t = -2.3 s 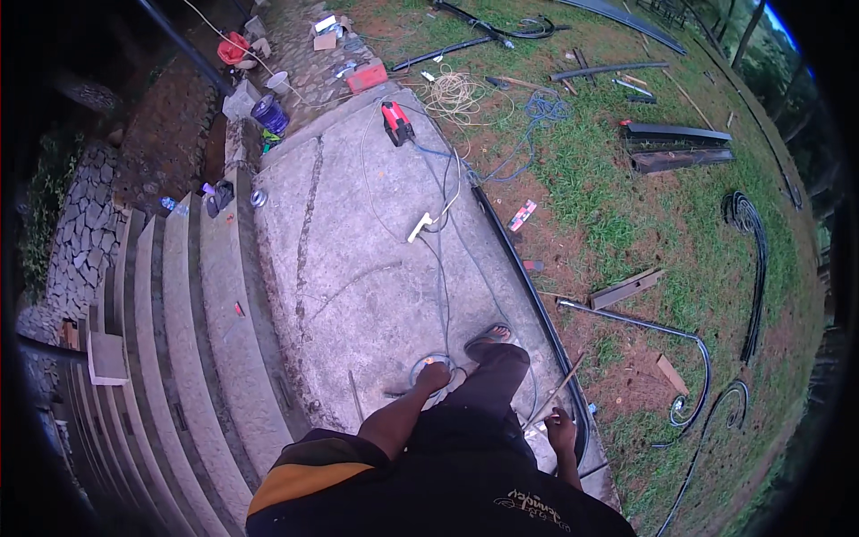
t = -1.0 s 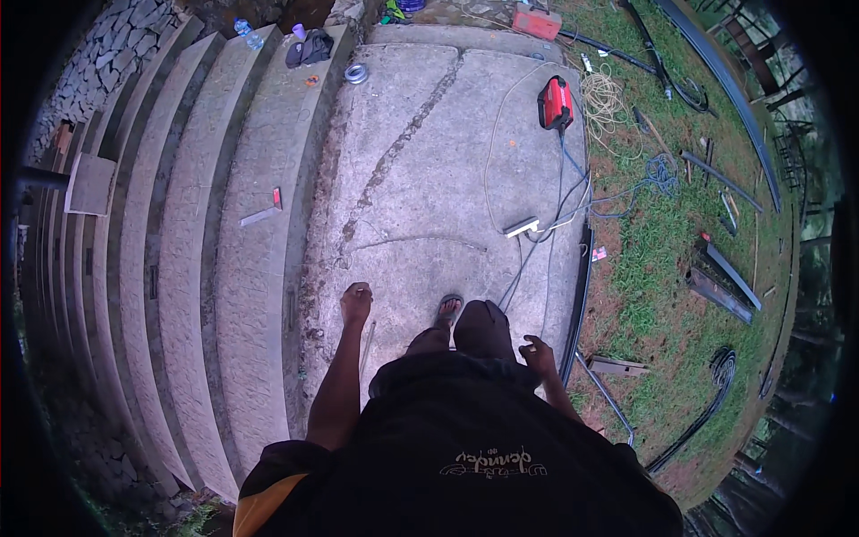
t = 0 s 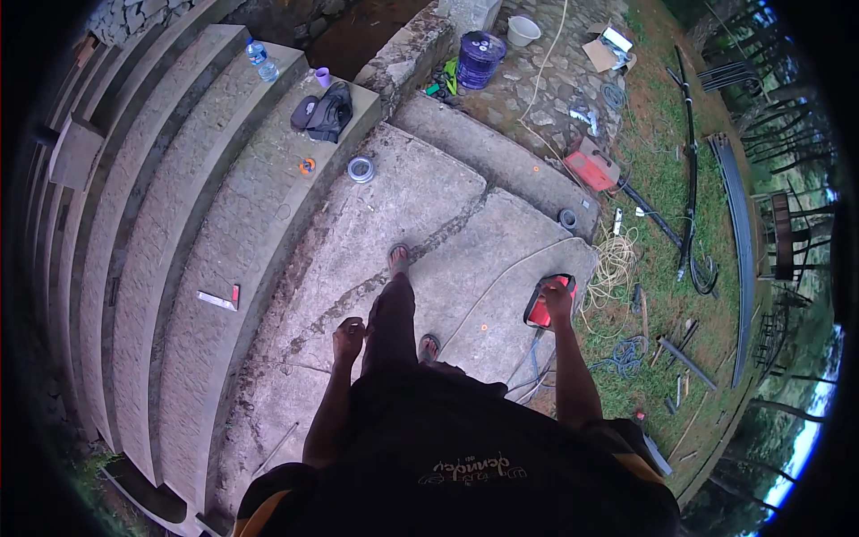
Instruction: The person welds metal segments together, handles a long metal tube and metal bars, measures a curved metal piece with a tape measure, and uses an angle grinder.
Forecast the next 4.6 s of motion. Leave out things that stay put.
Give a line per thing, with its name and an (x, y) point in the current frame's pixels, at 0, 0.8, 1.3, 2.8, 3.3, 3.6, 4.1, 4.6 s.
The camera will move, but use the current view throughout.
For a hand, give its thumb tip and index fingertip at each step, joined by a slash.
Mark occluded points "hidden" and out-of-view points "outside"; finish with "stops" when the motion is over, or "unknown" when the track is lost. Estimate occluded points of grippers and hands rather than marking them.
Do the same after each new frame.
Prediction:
black tape measure with yellow blade: hidden hidden hidden (434, 127) (386, 230) (399, 335) (413, 477) outside
left hand: (359, 326)/(360, 322) (387, 136)/(384, 140) (458, 142)/(449, 145) (419, 112)/(419, 126) (376, 246)/(377, 248) (395, 352)/(395, 347) (494, 367)/(503, 349) outside
right hand: (542, 287)/(542, 281) (517, 131)/(516, 129) (457, 108)/(452, 100) (416, 127)/(432, 144) (369, 205)/(347, 222) (314, 319)/(301, 329) (326, 460)/(319, 463) (339, 497)/(335, 492)

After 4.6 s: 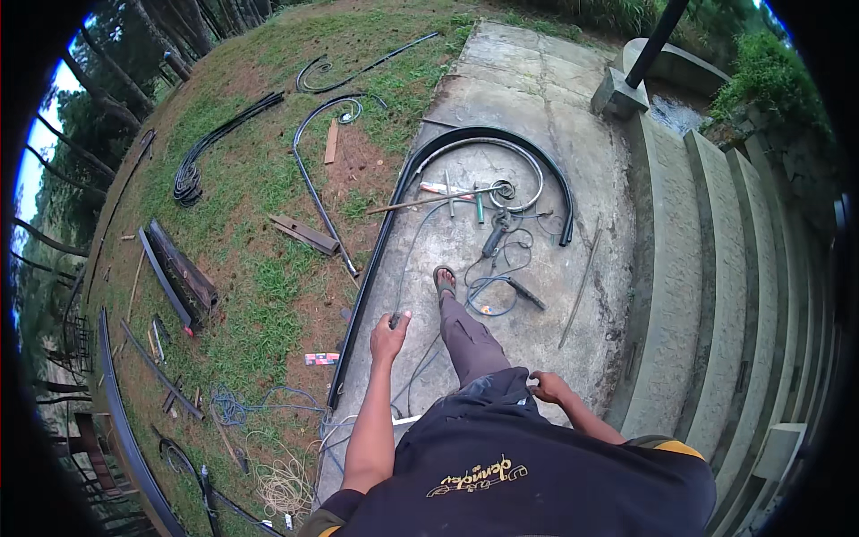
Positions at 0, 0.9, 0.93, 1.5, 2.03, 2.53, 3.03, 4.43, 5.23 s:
black tape measure with yellow blade: (396, 321) (412, 171) (412, 172) (408, 184) (407, 194) stops
left hand: (410, 316)/(397, 327) (417, 167)/(411, 170) (417, 168)/(412, 169) (414, 177)/(412, 173) (412, 189)/(406, 188) (417, 190)/(409, 191) stops
right hand: (527, 390)/(531, 379) (419, 164)/(420, 174) (418, 165)/(418, 174) (435, 158)/(437, 163) stops

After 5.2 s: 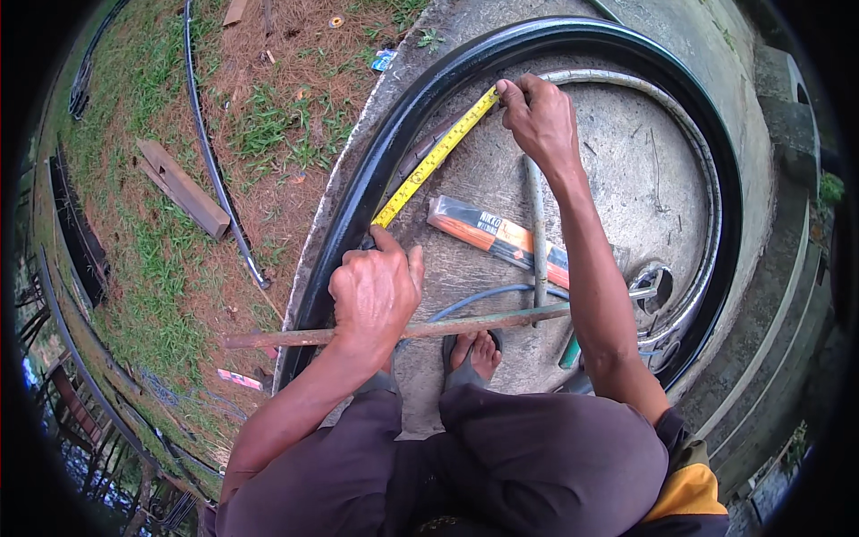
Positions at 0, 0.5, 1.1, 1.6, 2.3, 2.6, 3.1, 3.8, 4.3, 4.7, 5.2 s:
black tape measure with yellow blade: (372, 247) (365, 297) (355, 295) (358, 303) (367, 286) (382, 280) (350, 310) (387, 274) (387, 271) (361, 338) (362, 333)
left hand: (414, 253)/(376, 247) (380, 298)/(371, 253) (372, 294)/(366, 241) (376, 304)/(365, 255) (393, 301)/(370, 249) (397, 295)/(369, 255) (367, 307)/(354, 237) (406, 273)/(368, 219) (406, 268)/(377, 215) (381, 335)/(359, 274) (382, 324)/(350, 281)
right hand: (501, 82)/(510, 98) (543, 82)/(544, 93) (501, 135)/(499, 141) (596, 168)/(596, 166) (407, 258)/(406, 226) (401, 283)/(391, 241) (504, 93)/(491, 82) (497, 97)/(496, 82) (401, 192)/(414, 169) (398, 178)/(411, 156) (403, 163)/(416, 148)

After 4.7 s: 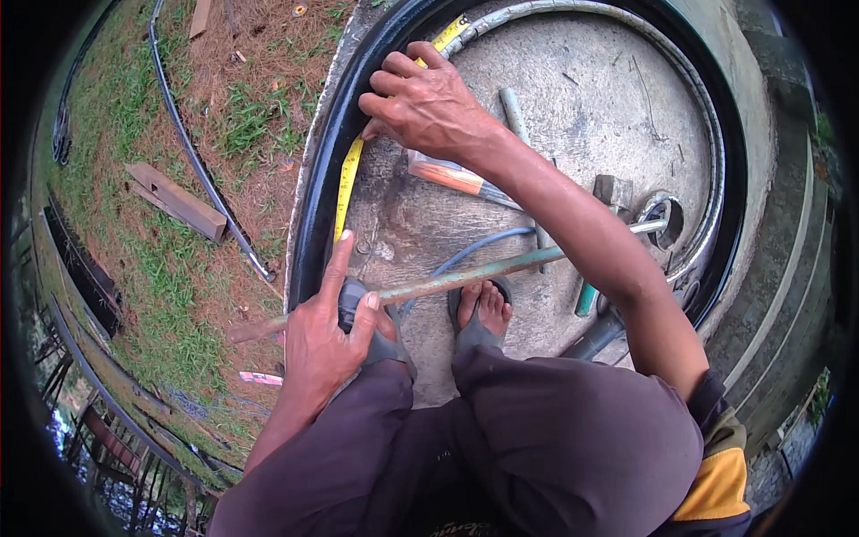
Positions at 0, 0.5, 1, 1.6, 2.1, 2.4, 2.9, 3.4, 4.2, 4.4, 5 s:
black tape measure with yellow blade: (352, 303) (354, 299) (350, 312) (345, 324) (338, 327) (342, 325) (351, 301) (346, 312) (346, 321) (349, 321) (375, 262)
left hand: (371, 297)/(341, 236) (373, 286)/(336, 247) (372, 299)/(331, 254) (364, 318)/(324, 269) (357, 323)/(319, 271) (360, 319)/(320, 271) (370, 294)/(326, 244) (357, 306)/(323, 256) (363, 320)/(320, 265) (367, 313)/(319, 259) (387, 252)/(339, 221)
right hand: (368, 134)/(378, 110) (373, 119)/(383, 101) (384, 121)/(386, 108) (409, 103)/(402, 88) (479, 31)/(467, 9) (460, 36)/(456, 15) (458, 27)/(469, 11) (451, 34)/(453, 14) (444, 37)/(451, 21) (441, 33)/(445, 14) (459, 33)/(459, 25)

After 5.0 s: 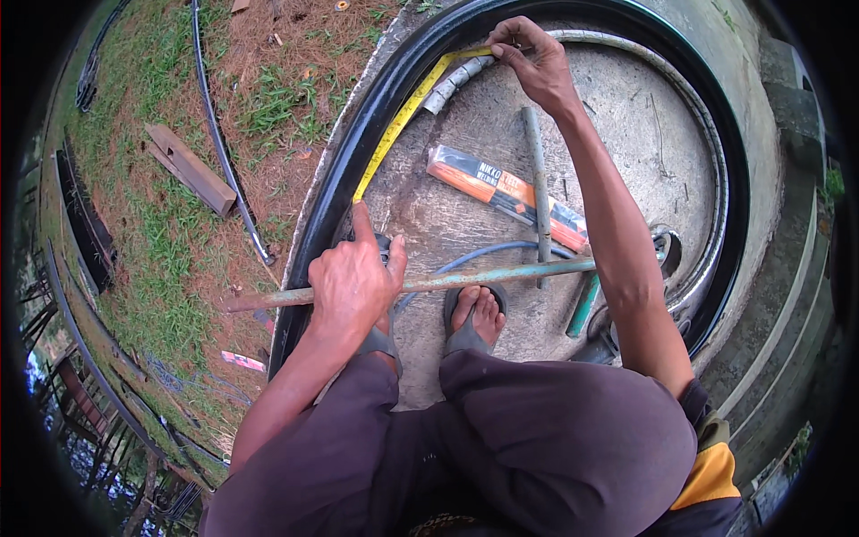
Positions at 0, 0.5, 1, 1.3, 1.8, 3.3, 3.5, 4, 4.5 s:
black tape measure with yellow blade: (380, 251) (372, 247) (381, 240) (371, 243) (368, 243) (358, 280) (360, 271) stops
left hand: (394, 243)/(351, 207) (387, 237)/(342, 204) (393, 234)/(347, 204) (389, 235)/(343, 205) (385, 238)/(340, 206) (376, 275)/(338, 238) (377, 263)/(338, 232) (382, 260)/(346, 229) (382, 261)/(348, 232)
right hand: (491, 47)/(492, 40) (499, 41)/(495, 34) (509, 38)/(504, 29) (505, 37)/(501, 29) (502, 38)/(498, 30) (478, 39)/(476, 33) (478, 40)/(475, 34) (490, 35)/(485, 33) (487, 34)/(483, 31)

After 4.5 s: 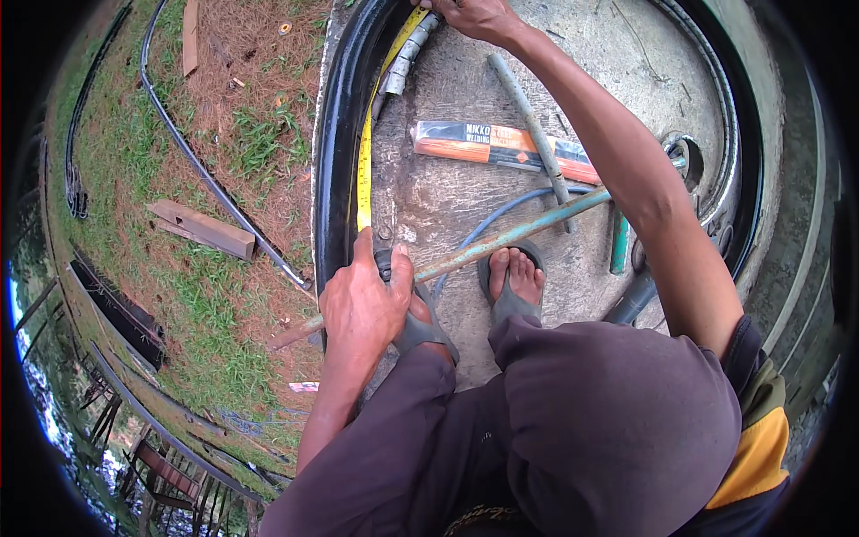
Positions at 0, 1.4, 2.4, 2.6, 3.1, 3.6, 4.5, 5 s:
black tape measure with yellow blade: (383, 266) (358, 297) hidden hidden (461, 290) (461, 290) (461, 267) (439, 276)
long rusty green metal bar: (483, 248) (483, 248) (483, 248) (483, 248) (506, 226) (459, 175) (450, 183) (450, 183)
left hand: (399, 252)/(361, 234) (379, 295)/(318, 216) (467, 290)/(497, 244) (489, 304)/(511, 263) (458, 262)/(445, 244) (433, 223)/(412, 216) (472, 295)/(469, 213) (447, 289)/(453, 242)
right hand: (425, 1)/outside outside (576, 288)/(583, 270) (604, 301)/(616, 286) (617, 301)/(634, 295) (608, 286)/(633, 288) (461, 280)/(459, 237) (476, 266)/(467, 259)

